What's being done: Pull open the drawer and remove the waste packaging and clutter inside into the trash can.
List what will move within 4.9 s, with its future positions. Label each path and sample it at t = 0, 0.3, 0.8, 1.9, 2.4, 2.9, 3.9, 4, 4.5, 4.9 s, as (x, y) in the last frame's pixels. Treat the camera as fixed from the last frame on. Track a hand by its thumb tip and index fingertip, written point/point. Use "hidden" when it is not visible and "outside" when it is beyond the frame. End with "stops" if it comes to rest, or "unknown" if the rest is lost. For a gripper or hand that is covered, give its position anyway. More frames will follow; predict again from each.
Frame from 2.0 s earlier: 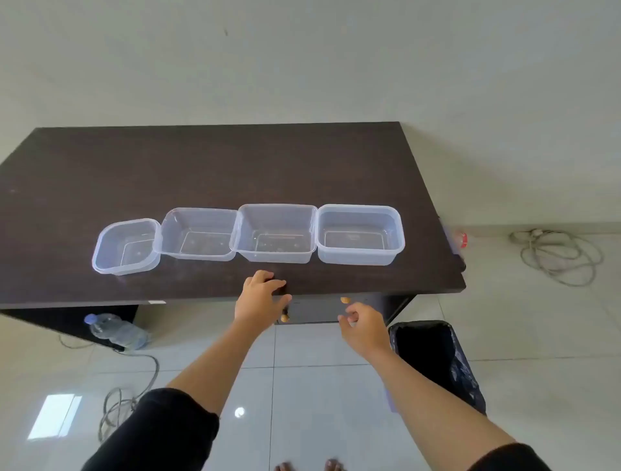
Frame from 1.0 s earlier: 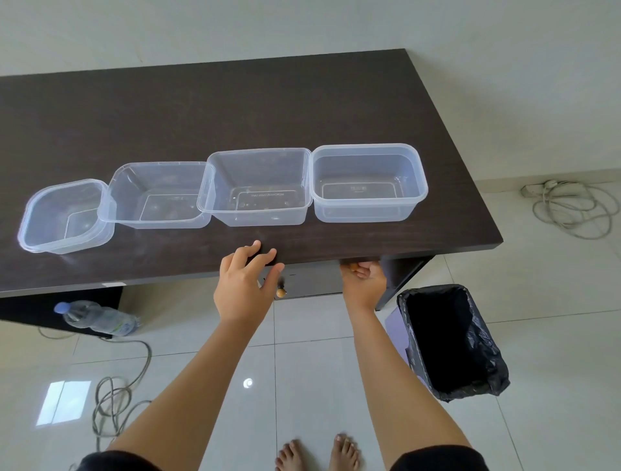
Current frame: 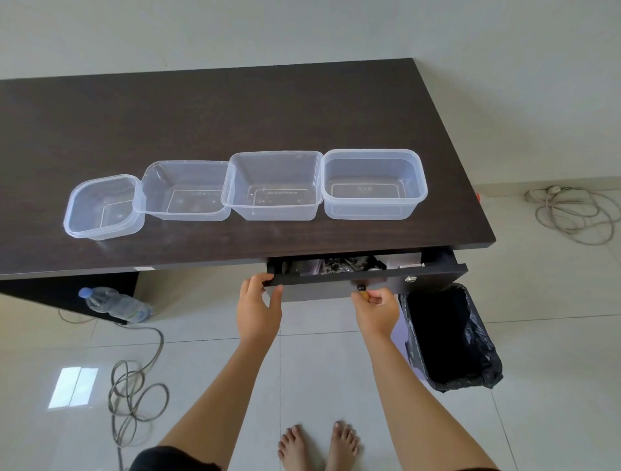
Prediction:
dark desk drawer: (363, 272) (370, 300) (374, 325) (372, 330) stops
white and purple plastic wrappers: hidden (326, 287) (326, 287) (326, 287) (335, 312) (333, 330) (390, 297) (417, 288) (544, 313) (504, 337)
crumpled clear plastic wrappers: hidden (369, 288) (369, 288) (369, 288) (379, 289) (362, 317) (446, 276) (475, 275) (580, 300) (533, 317)
left hand: (278, 286)/(270, 276) (277, 350)/(274, 342) (279, 401)/(274, 392) (355, 348)/(322, 278) (332, 357)/(327, 294) (321, 332)/(322, 327) (375, 300)/(376, 298) (401, 295)/(400, 291) (532, 321)/(558, 327) (509, 345)/(514, 341)
right hand: (357, 296)/(363, 296) (364, 353)/(373, 353) (372, 404)/(382, 401) (358, 312)/(394, 260) (360, 365)/(346, 297) (377, 329)/(355, 323) (440, 277)/(444, 277) (466, 276)/(471, 274) (577, 304)/(580, 301) (537, 322)/(534, 315)

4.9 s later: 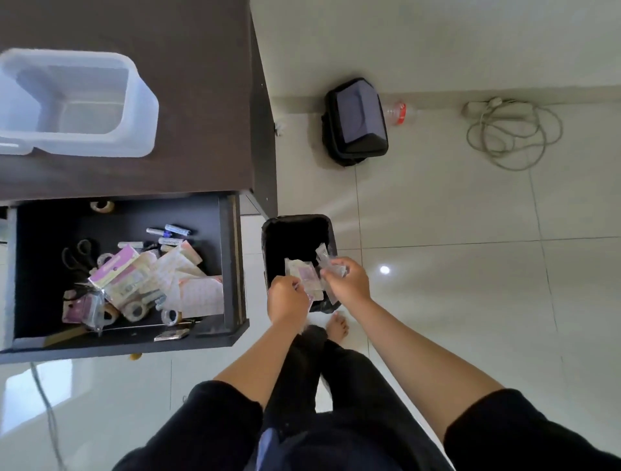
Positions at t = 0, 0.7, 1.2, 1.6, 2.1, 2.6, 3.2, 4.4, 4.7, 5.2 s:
white and purple plastic wrappers: (304, 280) (296, 267) stops
crumpled clear plastic wrappers: (330, 262) (319, 260) (303, 259) stops
clear and mauve plastic packaging: (84, 309) (84, 309) (84, 309) (84, 309) (84, 309) (108, 301) (110, 304) (227, 257) (299, 275) (300, 281)
pink-topped plastic packaging: (123, 275) (123, 275) (123, 275) (123, 275) (123, 275) (119, 279) (131, 272) (259, 227) (318, 245) (319, 252)
left hand: (295, 290)/(302, 285) (292, 274)/(280, 269) (294, 277)/(283, 269) (269, 252)/(267, 242) (125, 295)/(113, 282) (112, 314)/(89, 288) (93, 311)/(91, 289) (232, 262)/(209, 238) (302, 271)/(283, 245) (290, 280)/(282, 269)
right hand: (323, 269)/(328, 261) (304, 264)/(327, 248) (324, 272)/(338, 264) (303, 256)/(308, 249) (183, 268)/(189, 262) (121, 306)/(115, 256) (137, 275)/(129, 278) (255, 232)/(275, 238) (307, 250)/(333, 257) (311, 259)/(323, 262)

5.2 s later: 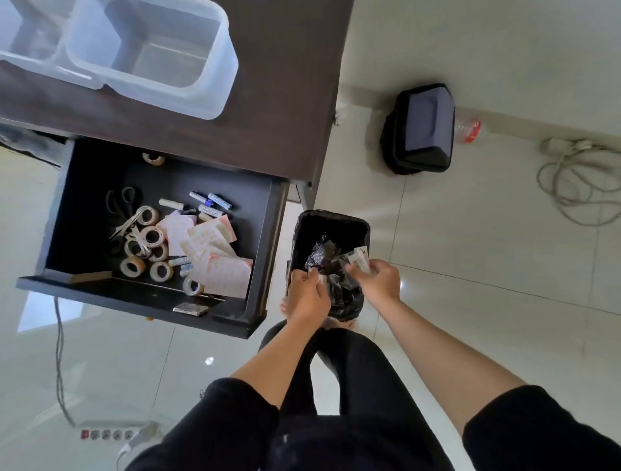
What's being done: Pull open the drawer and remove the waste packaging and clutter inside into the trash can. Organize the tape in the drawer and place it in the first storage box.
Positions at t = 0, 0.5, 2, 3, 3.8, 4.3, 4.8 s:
clear and mauve plastic packaging: (328, 284) (320, 275) (299, 305) hidden hidden hidden hidden
pink-topped plastic packaging: (357, 260) (339, 264) (306, 300) hidden hidden hidden hidden
orange tape rolls: (153, 241) (153, 241) (153, 241) (158, 237) (164, 241) stops
left hand: (320, 280)/(313, 266) (315, 285)/(309, 264) (212, 246)/(218, 235) (134, 259)/(134, 240) (139, 259)/(143, 239) (136, 257)/(139, 248) (131, 260)/(131, 249)
right hand: (347, 265)/(357, 271) (335, 270)/(348, 258) (275, 235)/(277, 238) (156, 249)/(164, 233) (167, 249)/(170, 245) (171, 253)/(174, 237) (165, 249)/(172, 233)

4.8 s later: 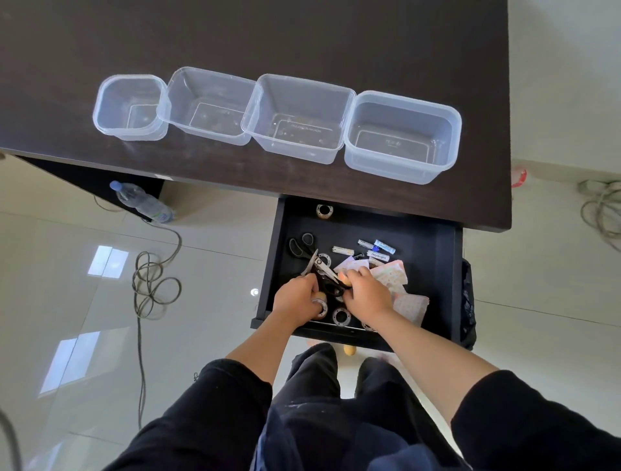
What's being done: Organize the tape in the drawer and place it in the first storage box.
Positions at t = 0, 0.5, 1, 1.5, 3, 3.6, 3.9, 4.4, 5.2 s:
orange tape rolls: (319, 305) (324, 308) (308, 318) (185, 278) (131, 103) (135, 110) stops
orange tape rolls: (345, 279) (376, 291) (370, 289) (242, 250) (144, 99) (150, 102) stops
pair of tape rolls: (324, 211) (324, 211) (324, 211) (324, 211) (324, 211) (324, 211) (324, 211) (324, 211) (330, 232)
pair of tape rolls: (342, 317) (342, 317) (342, 317) (342, 317) (342, 317) (342, 317) (342, 317) (342, 317) (362, 318)
left hand: (319, 301)/(316, 291) (323, 300)/(317, 293) (307, 311)/(299, 303) (183, 275)/(178, 264) (114, 92)/(114, 78) (128, 226)/(131, 210) (191, 270)/(196, 254) (309, 248)/(310, 234) (336, 256)/(329, 233)
right hand: (347, 289)/(345, 275) (382, 294)/(376, 274) (374, 303)/(377, 275) (245, 258)/(247, 239) (139, 93)/(140, 82) (162, 231)/(163, 221) (241, 280)/(240, 271) (346, 299)/(345, 290) (367, 316)/(371, 305)

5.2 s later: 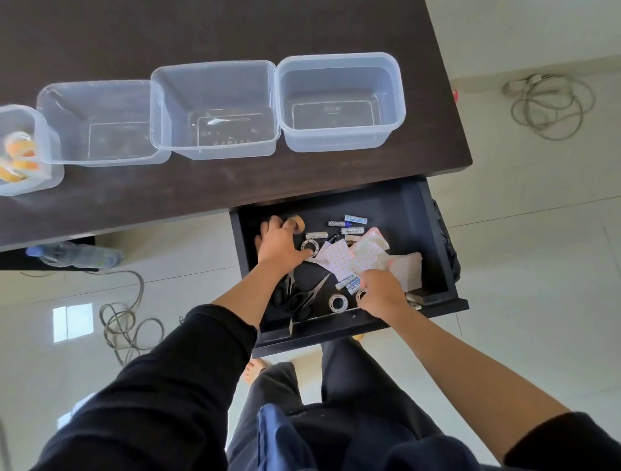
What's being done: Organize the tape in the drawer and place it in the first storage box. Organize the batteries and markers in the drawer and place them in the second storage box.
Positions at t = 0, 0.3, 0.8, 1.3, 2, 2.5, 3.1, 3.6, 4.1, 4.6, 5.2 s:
pair of tape rolls: (296, 225) (301, 236) (303, 239) (299, 237) (185, 263) outside (15, 155) (2, 166) (3, 180) stops
pair of tape rolls: (357, 299) (347, 302) (331, 304) (331, 302) (221, 304) (18, 220) (25, 148) (23, 156) stops
patterned paper sheets: (385, 260) (385, 260) (385, 260) (385, 260) (385, 260) (385, 260) (385, 260) (385, 260) (385, 260) (385, 260) (365, 265)
left hand: (311, 249)/(295, 227) (309, 250)/(300, 234) (302, 243)/(301, 237) (298, 244)/(296, 239) (173, 283)/(173, 281) outside outside outside (31, 279)/(16, 240) (214, 315)/(210, 283) (326, 260)/(314, 235)
right hand: (361, 296)/(362, 283) (352, 306)/(352, 296) (332, 299)/(344, 289) (336, 298)/(341, 289) (221, 296)/(225, 291) (15, 214)/(3, 209) (5, 142)/outside outside (77, 248)/(66, 232) (256, 304)/(254, 288) (363, 283)/(359, 238)

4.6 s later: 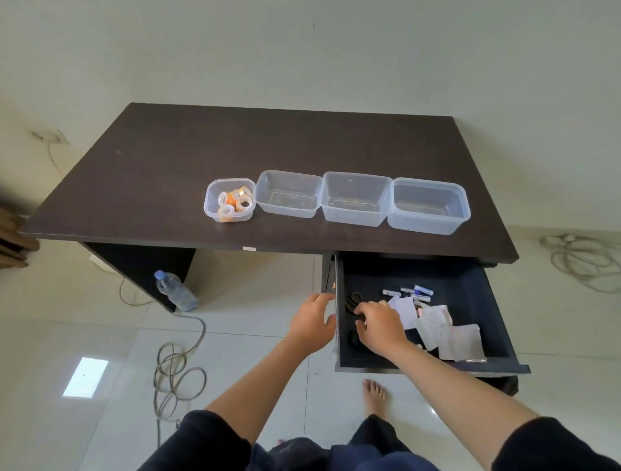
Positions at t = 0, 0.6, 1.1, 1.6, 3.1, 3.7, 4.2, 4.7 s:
small pink paper sheets: (404, 312) (404, 310) (412, 327) (415, 332) (384, 286) stops
patterned paper sheets: (448, 334) (434, 328) (444, 346) (451, 341) (446, 287) (455, 287) stops
small bunch of batteries and markers: hidden hidden hidden hidden (407, 319) (417, 346) (423, 352) (431, 350)
bunch of batteries and markers: (418, 294) (418, 294) (418, 294) (418, 294) (418, 294) (424, 342) (432, 352) (442, 341)
left hand: (334, 311)/(332, 291) (406, 308)/(396, 290) (419, 328)/(414, 313) (424, 338)/(419, 322) (386, 291)/(380, 278) (413, 345)/(403, 323) (422, 362)/(413, 357) (420, 352)/(420, 352)
right hand: (357, 317)/(355, 309) (435, 335)/(431, 301) (466, 355)/(441, 323) (463, 348)/(436, 323) (448, 297)/(446, 279) (423, 346)/(408, 314) (428, 360)/(422, 357) (440, 358)/(438, 351)

